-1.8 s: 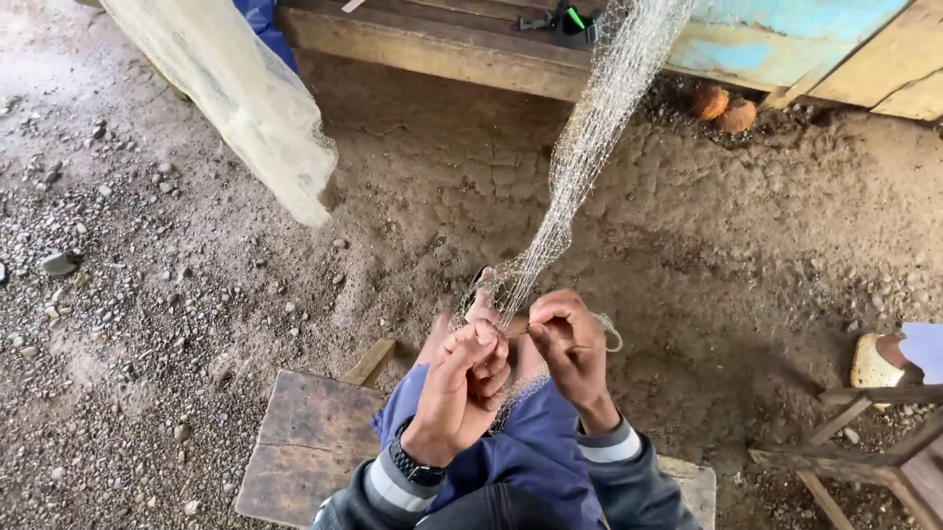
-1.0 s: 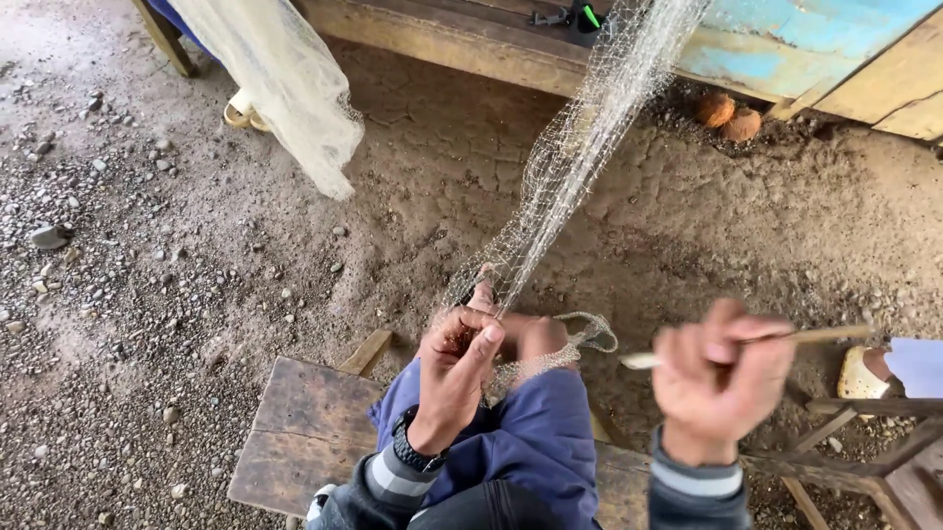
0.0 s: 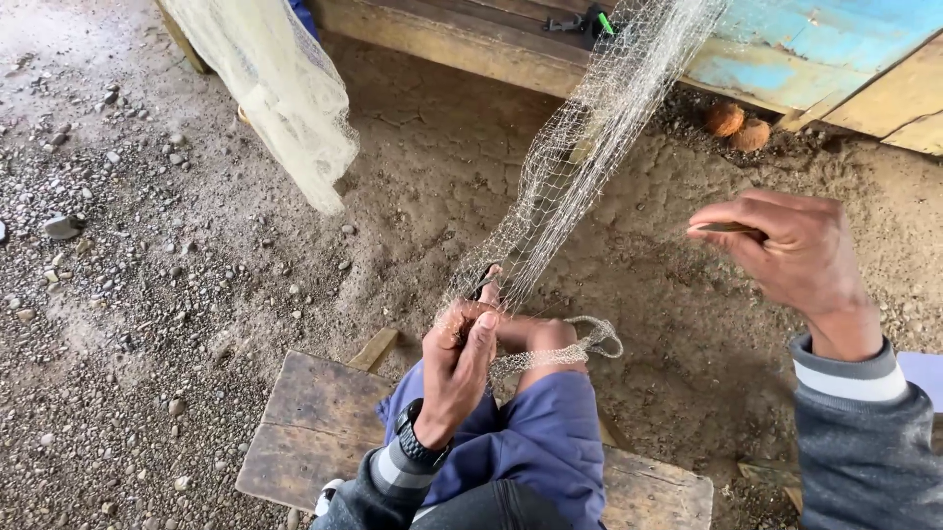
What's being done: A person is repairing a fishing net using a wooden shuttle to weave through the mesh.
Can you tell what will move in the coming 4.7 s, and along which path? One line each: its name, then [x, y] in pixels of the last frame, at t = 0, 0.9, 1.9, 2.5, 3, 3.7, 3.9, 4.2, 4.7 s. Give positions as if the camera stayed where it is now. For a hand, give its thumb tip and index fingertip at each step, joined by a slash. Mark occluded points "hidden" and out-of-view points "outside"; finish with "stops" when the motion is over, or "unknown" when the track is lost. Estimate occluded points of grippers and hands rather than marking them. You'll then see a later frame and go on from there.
white mesh fishing net: [582, 165] [587, 173] [558, 161] [567, 163] [583, 159] [601, 171] stops
wooden netting shuttle: [732, 230] [720, 283] [486, 464] [520, 327] [499, 339] [684, 454] [664, 469] [725, 467] [692, 423]
left hand: [490, 319]/[493, 346] [492, 325]/[506, 333] [464, 316]/[471, 334] [470, 309]/[481, 326] [490, 322]/[502, 321] [505, 330]/[514, 330] [517, 325]/[532, 325] [525, 334]/[526, 340] [524, 326]/[523, 340]
right hand: [712, 224]/[700, 223] [698, 278]/[692, 269] [492, 451]/[463, 438] [523, 327]/[520, 321] [503, 361]/[494, 347] [655, 450]/[642, 404] [645, 464]/[622, 427] [671, 451]/[665, 431] [651, 404]/[641, 397]

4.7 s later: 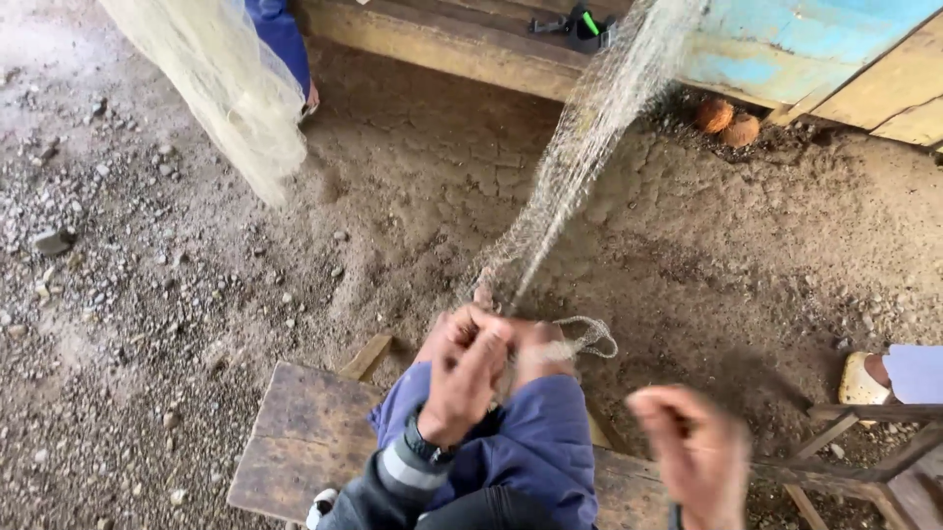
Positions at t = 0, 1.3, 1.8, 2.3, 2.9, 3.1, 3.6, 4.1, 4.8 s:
white mesh fishing net: [575, 169] [561, 168] [575, 177] [571, 165] [577, 163] [593, 161] [577, 159] [523, 148] [544, 171]
wooden netting shuttle: [678, 423] [795, 459] [833, 450] [647, 457] [554, 364] [535, 386] [639, 377] [708, 395] [518, 467]
left hand: [506, 332]/[505, 345] [477, 319]/[489, 318] [488, 328]/[494, 325] [492, 321]/[490, 322] [499, 320]/[496, 349] [502, 327]/[506, 354] [503, 310]/[520, 309] [452, 285]/[467, 284] [472, 319]/[468, 316]
right hand: [636, 405]/[628, 398] [882, 498]/[881, 464] [886, 462]/[858, 442] [626, 445]/[603, 439] [579, 360]/[548, 365] [550, 343]/[541, 345] [633, 390]/[604, 351] [706, 389]/[684, 374] [512, 460]/[496, 436]

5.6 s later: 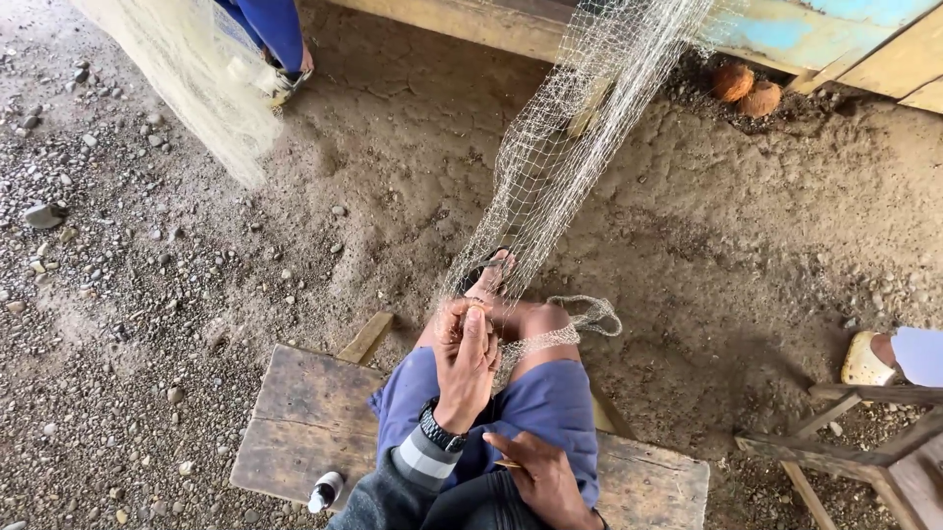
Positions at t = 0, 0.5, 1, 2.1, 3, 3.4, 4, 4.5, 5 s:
white mesh fishing net: [557, 155] [553, 160] [554, 162] [567, 161] [598, 153] [605, 146] [595, 155] [592, 154] [578, 161]
wooden netting shuttle: [513, 464] [517, 453] [517, 452] [518, 458] [689, 301] [572, 343] [735, 508] hidden hidden
left hand: [475, 320]/[474, 311] [456, 324]/[476, 305] [479, 322]/[482, 306] [484, 318]/[496, 323] [516, 350]/[512, 348] [514, 351]/[508, 355] [527, 356]/[526, 347] [517, 345]/[515, 337] [491, 329]/[491, 334]
right hand: [513, 457]/[488, 434] [513, 449]/[495, 423] [514, 446]/[496, 422] [517, 451]/[495, 424] [671, 315]/[665, 295] [556, 340]/[561, 335] outside [621, 473]/[602, 445] [612, 446]/[593, 413]

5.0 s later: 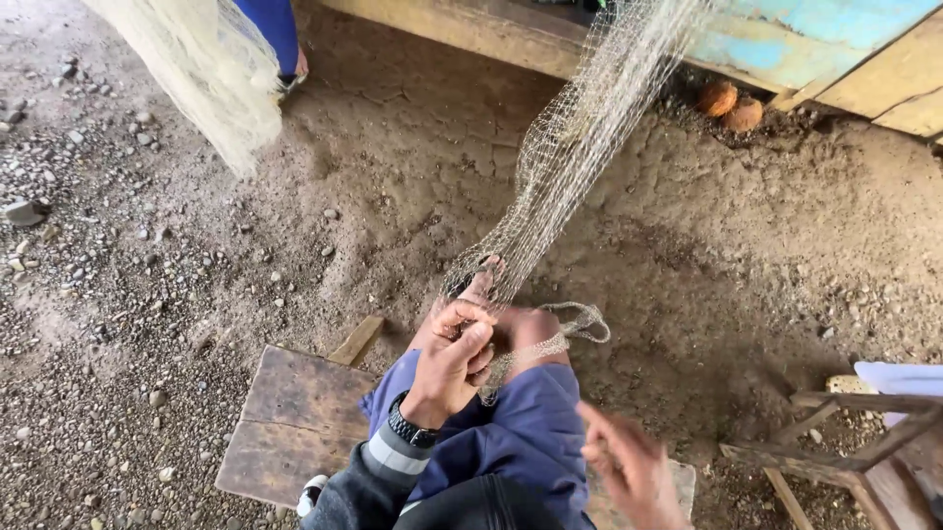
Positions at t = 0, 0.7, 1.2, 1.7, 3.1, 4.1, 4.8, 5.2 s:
white mesh fishing net: [572, 162] [568, 157] [575, 160] [559, 164] [574, 158] [559, 166] stops
wooden netting shuttle: hidden [516, 334] [508, 356] [842, 433] [599, 317] [789, 393] [711, 274] [722, 289]
left hand: [485, 325]/[485, 330] [450, 308]/[493, 320] [503, 351]/[505, 331] [488, 347]/[495, 333] [482, 337]/[487, 352] [470, 342]/[492, 345] [482, 352]/[485, 355] [481, 347]/[480, 360]
right hand: [602, 442]/[584, 410] [532, 330]/[536, 322] [520, 376]/[514, 341] [930, 509]/[919, 472] [621, 307]/[592, 284] [767, 379]/[746, 366] [680, 260]/[675, 251] [679, 261]/[673, 257]

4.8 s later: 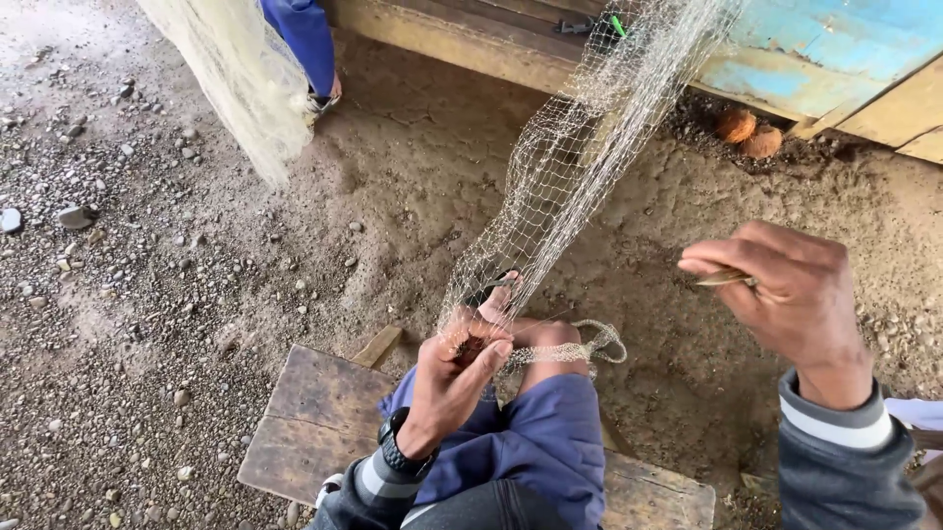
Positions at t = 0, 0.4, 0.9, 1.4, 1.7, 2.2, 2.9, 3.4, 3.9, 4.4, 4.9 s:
white mesh fishing net: [572, 169] [577, 169] [576, 169] [568, 170] [565, 166] [580, 168] [605, 173] [593, 176] [596, 179] [600, 175] [606, 178]
wooden netting shuttle: [728, 278] [740, 294] [698, 345] [537, 464] [554, 346] [523, 346] [593, 433] [625, 430] [707, 510] [700, 497] [723, 492]
left hand: [506, 346]/[508, 349] [506, 339]/[504, 352] [488, 346]/[490, 349] [501, 369]/[490, 352] [478, 333]/[475, 355] [488, 340]/[493, 350] [515, 355]/[527, 352] [499, 349]/[510, 353] [526, 359]/[525, 352] [539, 366]/[539, 348] [519, 337]/[532, 352]
right hand: [698, 265]/[693, 256] [696, 267]/[691, 263] [663, 349]/[653, 336] [461, 514]/[437, 505] [555, 347]/[547, 342] [536, 359]/[532, 327] [643, 466]/[624, 461] [621, 440]/[600, 409] [661, 486]/[648, 469] [658, 478]/[642, 466] [679, 472]/[663, 456]

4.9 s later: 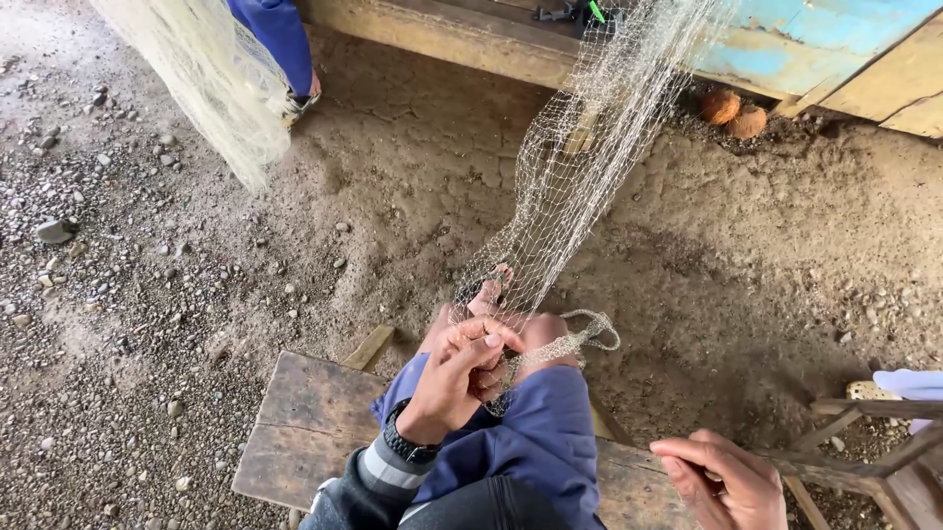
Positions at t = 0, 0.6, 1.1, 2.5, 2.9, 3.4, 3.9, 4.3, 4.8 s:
white mesh fishing net: [581, 169] [581, 166] [596, 160] [541, 158] [551, 153] [562, 152] [568, 154] [533, 152] [556, 149]
wooden netting shuttle: [710, 478] [741, 471] hidden [643, 402] [534, 297] [530, 312] [512, 331] [816, 409] [632, 453]
left hand: [500, 335]/[514, 350] [522, 350]/[520, 350] [533, 353]/[523, 362] [475, 327]/[477, 329] [475, 334]/[477, 339] [483, 336]/[485, 342] [488, 336]/[490, 340] [455, 326]/[457, 331] [489, 329]/[495, 332]
right hand: [667, 461]/[651, 446] [673, 454]/[666, 436] [650, 422]/[649, 409] [645, 400]/[617, 382] [536, 302]/[526, 293] [530, 321]/[524, 305] [527, 340]/[528, 301] [912, 465]/[900, 425] [586, 432]/[578, 425]

